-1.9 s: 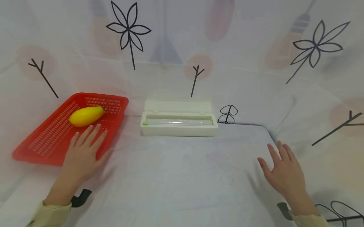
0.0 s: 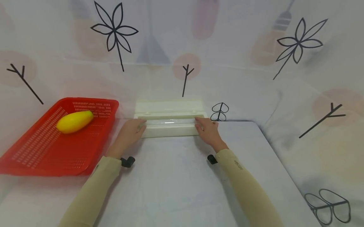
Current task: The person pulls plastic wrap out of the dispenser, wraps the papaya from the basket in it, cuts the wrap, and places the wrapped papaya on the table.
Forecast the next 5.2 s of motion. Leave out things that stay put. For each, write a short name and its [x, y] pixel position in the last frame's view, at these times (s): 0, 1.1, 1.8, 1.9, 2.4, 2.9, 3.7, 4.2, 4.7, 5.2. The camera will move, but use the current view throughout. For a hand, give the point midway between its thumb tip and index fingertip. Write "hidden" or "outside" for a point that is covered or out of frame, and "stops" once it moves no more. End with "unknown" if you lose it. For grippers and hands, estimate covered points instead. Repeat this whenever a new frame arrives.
left hand: [150, 123] [151, 119] [155, 119] [155, 119] [157, 120] [157, 120] [160, 120] stops
right hand: [201, 121] [197, 120] [195, 120] [195, 120] [194, 120] [194, 120] [189, 121] [190, 117] [191, 118] [197, 122]

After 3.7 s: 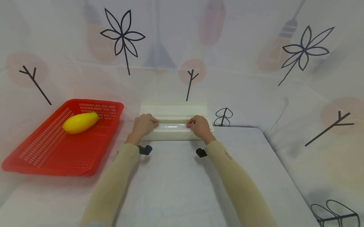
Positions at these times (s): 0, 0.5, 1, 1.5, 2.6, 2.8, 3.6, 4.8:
clear plastic wrap: [173, 125] [174, 126] [175, 126] [177, 126] [176, 121] [176, 121] [177, 118] [177, 117]
left hand: [164, 123] [163, 124] [166, 125] [165, 123] [154, 115] [152, 116] [154, 110] [146, 106]
right hand: [192, 125] [194, 121] [194, 122] [201, 126] [207, 119] [208, 119] [213, 114] [218, 111]

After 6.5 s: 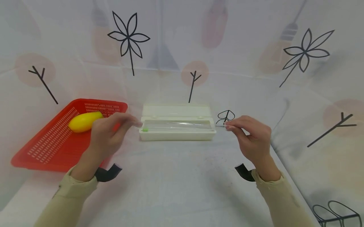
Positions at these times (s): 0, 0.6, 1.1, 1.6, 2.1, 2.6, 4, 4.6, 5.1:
clear plastic wrap: [181, 125] [181, 140] [177, 163] [177, 169] stops
left hand: [140, 121] [142, 150] [144, 189] [146, 203] [148, 205] [150, 200] [147, 201] [152, 190] [151, 192]
right hand: [231, 126] [233, 152] [221, 191] [212, 207] [208, 204] [208, 205] [215, 194] [212, 193] [213, 190]

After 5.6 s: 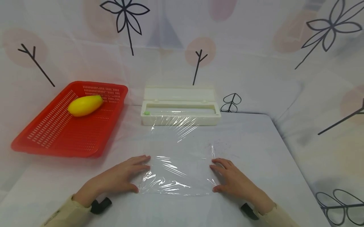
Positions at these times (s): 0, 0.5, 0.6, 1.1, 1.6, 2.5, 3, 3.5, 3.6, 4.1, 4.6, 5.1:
yellow papaya: [85, 106] [85, 106] [85, 106] [85, 106] [85, 106] [87, 105] [88, 106] [87, 97] [89, 94] [109, 93] [153, 120] [184, 149]
clear plastic wrap: [179, 156] [182, 163] stops
left hand: [150, 181] [146, 176] [145, 174] [131, 154] [99, 111] [86, 103] [88, 106] [88, 98] [90, 96] [110, 94] [154, 123] [184, 151]

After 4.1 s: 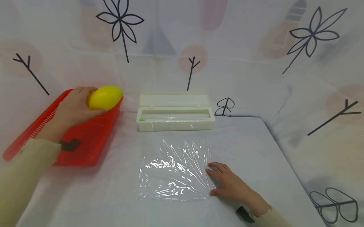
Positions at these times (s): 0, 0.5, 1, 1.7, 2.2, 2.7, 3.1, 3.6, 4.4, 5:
yellow papaya: [105, 99] [149, 124] [179, 152] [182, 159] [181, 156] stops
clear plastic wrap: [175, 161] [175, 161] [175, 161] [175, 161] [175, 161] [175, 161] [177, 162] [177, 157] [179, 146] [178, 147]
left hand: [106, 99] [150, 127] [179, 154] [181, 159] [170, 166] [151, 198] [150, 196] [148, 188] [152, 164] [155, 155]
right hand: [213, 183] [213, 183] [213, 183] [213, 182] [215, 181] [217, 190] [219, 193] [220, 190] [219, 165] [213, 159]

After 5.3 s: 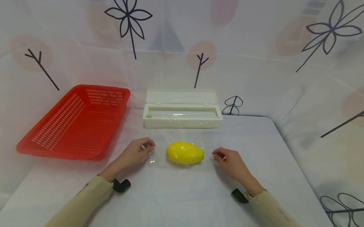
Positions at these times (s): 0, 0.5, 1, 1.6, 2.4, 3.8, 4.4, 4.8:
yellow papaya: [185, 153] [186, 154] [187, 152] [187, 149] [186, 139] [185, 134] stops
clear plastic wrap: [184, 147] [184, 147] [186, 145] [186, 142] [185, 134] [184, 130] stops
left hand: [159, 149] [181, 161] [185, 158] [186, 152] [182, 139] [179, 132] [177, 132] [171, 129]
right hand: [219, 157] [220, 157] [211, 155] [201, 153] [200, 140] [202, 132] [199, 132] [196, 131]

